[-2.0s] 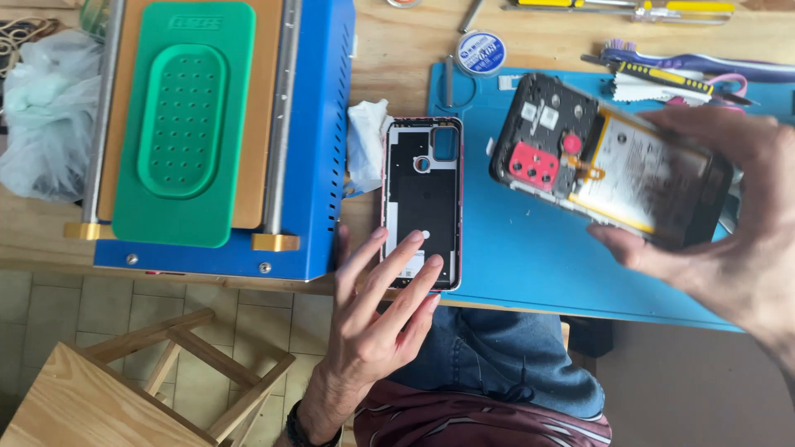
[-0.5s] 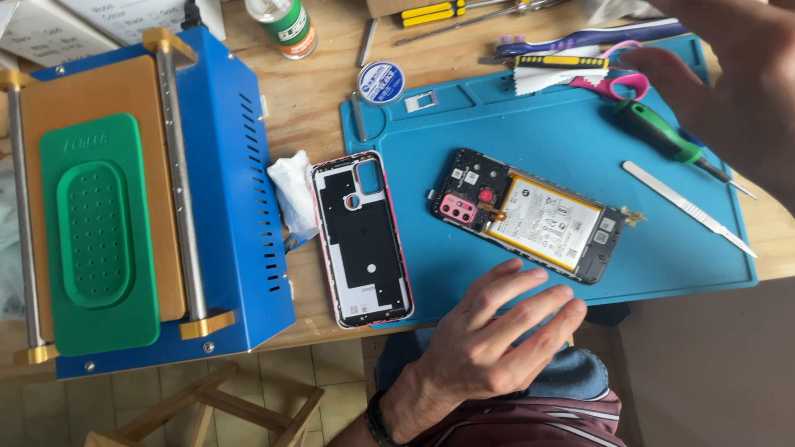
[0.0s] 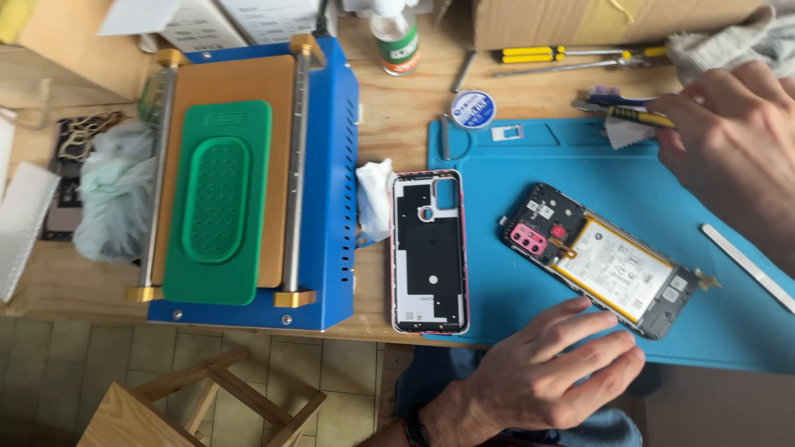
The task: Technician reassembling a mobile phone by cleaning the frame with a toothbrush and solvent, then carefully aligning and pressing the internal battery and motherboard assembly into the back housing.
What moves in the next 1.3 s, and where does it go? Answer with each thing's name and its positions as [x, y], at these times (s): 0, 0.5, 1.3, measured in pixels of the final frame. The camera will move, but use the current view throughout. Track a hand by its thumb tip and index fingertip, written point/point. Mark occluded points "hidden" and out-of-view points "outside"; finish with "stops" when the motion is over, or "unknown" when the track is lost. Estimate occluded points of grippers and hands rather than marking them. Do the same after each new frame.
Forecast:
opened phone body with battery: [599, 261] [599, 261] [624, 269]
yellow and black handled blade tool: [640, 117] [685, 157] [789, 249]
left hand: [636, 363]/[636, 355] [603, 327]/[633, 256] [587, 302]/[616, 225]

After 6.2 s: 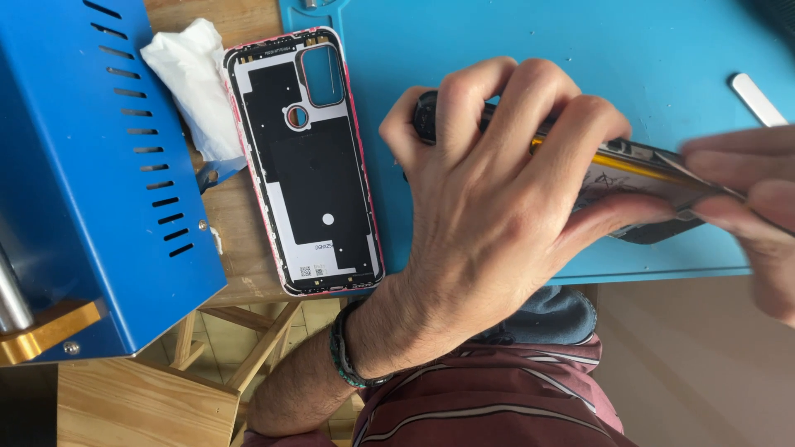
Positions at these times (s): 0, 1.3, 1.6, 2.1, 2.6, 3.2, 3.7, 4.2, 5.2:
opened phone body with battery: [584, 168] [549, 186] [543, 182] [540, 187] [530, 202] [488, 179] [463, 188] [543, 199] [583, 210]
yellow and black handled blade tool: [708, 181] [711, 177] [716, 181] [721, 195] [714, 171] [636, 229] [621, 238] [709, 192] [738, 193]
left hand: [690, 200]/[597, 143] [588, 203]/[523, 147] [587, 214]/[517, 146] [581, 217]/[507, 152] [528, 210]/[504, 169] [527, 207]/[501, 159] [498, 193]/[489, 160] [522, 204]/[495, 164] [521, 205]/[500, 175]
right hand: [735, 191]/[748, 183] [722, 183]/[713, 193] [714, 186]/[706, 182] [701, 193]/[702, 162] [716, 205]/[712, 162] [598, 195]/[607, 184] [547, 180]/[539, 171] [681, 206]/[682, 201] unknown

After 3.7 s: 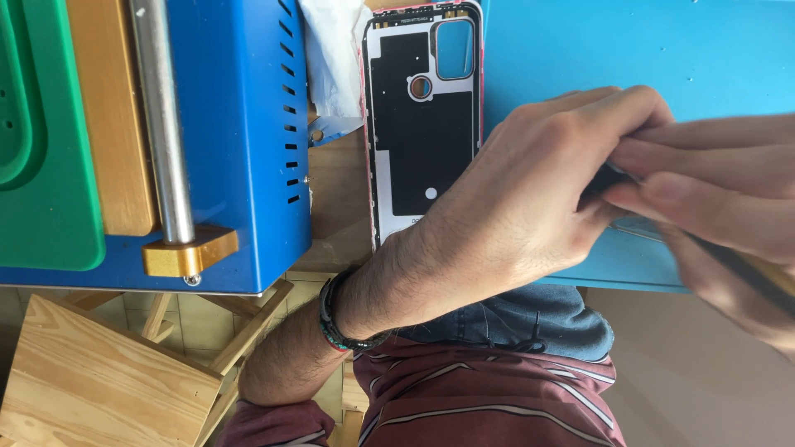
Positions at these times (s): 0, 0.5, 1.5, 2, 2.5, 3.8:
opened phone body with battery: [605, 184] [702, 202] [745, 215] outside outside outside
yellow and black handled blade tool: [720, 255] [792, 226] outside outside outside outside
left hand: [636, 193]/[654, 158] [664, 205]/[667, 162] [667, 206]/[673, 172] [729, 217]/outside unknown
right hand: [642, 194]/[647, 183] [756, 236]/[769, 230] unknown

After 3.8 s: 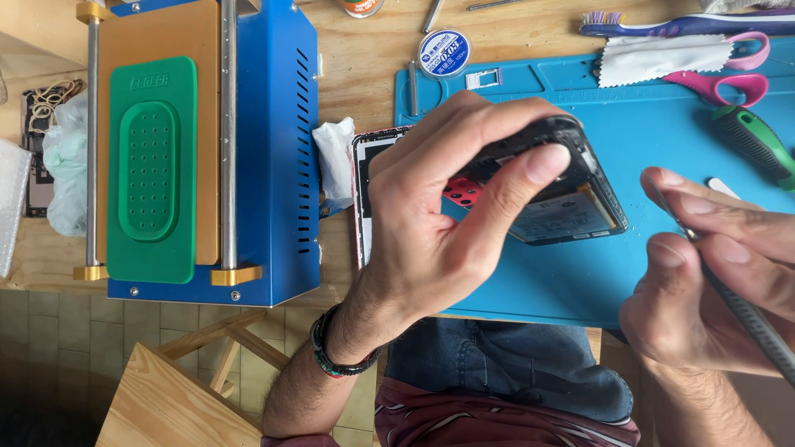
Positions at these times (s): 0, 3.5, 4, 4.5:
opened phone body with battery: [553, 192] [696, 221] [681, 210] [645, 190]
yellow and black handled blade tool: [739, 304] hidden hidden [769, 207]
left hand: [553, 151]/[557, 116] [763, 263]/[753, 212] [765, 246]/[756, 202] [747, 221]/[712, 179]

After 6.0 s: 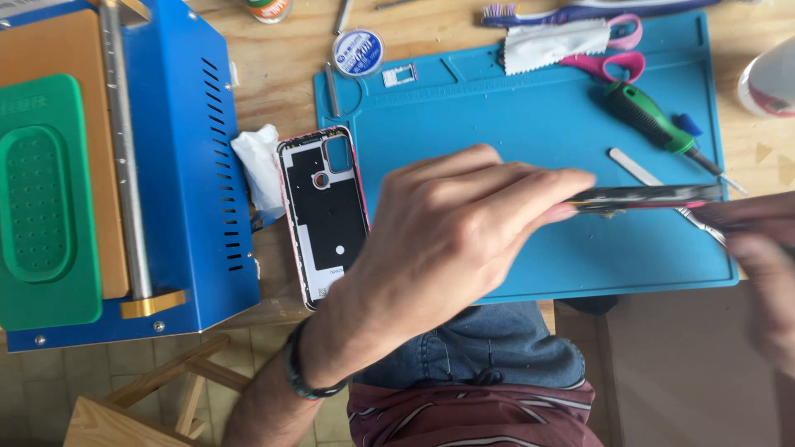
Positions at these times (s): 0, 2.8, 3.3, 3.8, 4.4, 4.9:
opened phone body with battery: [615, 199] [527, 229] [493, 229] [473, 234] [469, 234] [445, 230]
yellow and black handled blade tool: [758, 230] [666, 239] [668, 233] [670, 228] [643, 231] [589, 262]
left hand: [574, 199]/[580, 187] [518, 211]/[497, 213] [497, 233]/[466, 197] [465, 234]/[448, 222] stops
right hand: [730, 228]/[707, 212] [672, 263]/[653, 265] unknown

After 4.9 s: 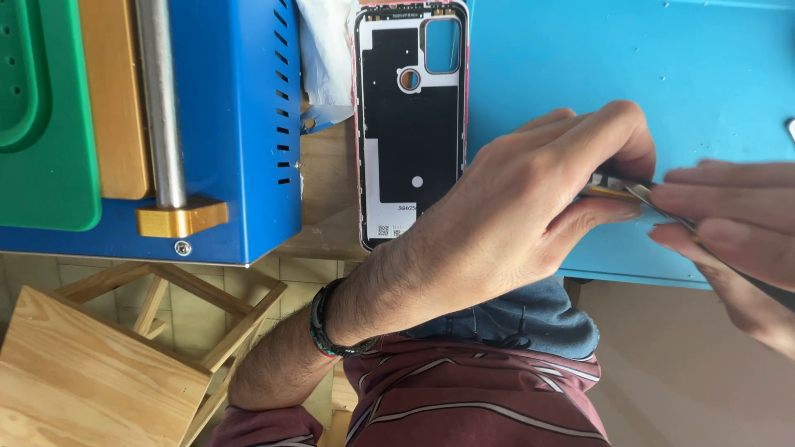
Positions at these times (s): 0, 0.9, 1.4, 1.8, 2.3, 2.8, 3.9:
opened phone body with battery: [615, 189] [588, 182] [619, 196] [706, 159] outside outside outside
yellow and black handled blade tool: [720, 255] [721, 271] [745, 252] outside outside outside [776, 164]
left hand: [641, 207]/[626, 180] [628, 201]/[617, 180] [613, 209]/[622, 166] [787, 200]/outside outside outside outside
right hand: [674, 237]/[681, 221] [638, 230]/[658, 213] [687, 234]/[728, 215] [762, 203]/[745, 201] outside outside [779, 234]/[763, 234]

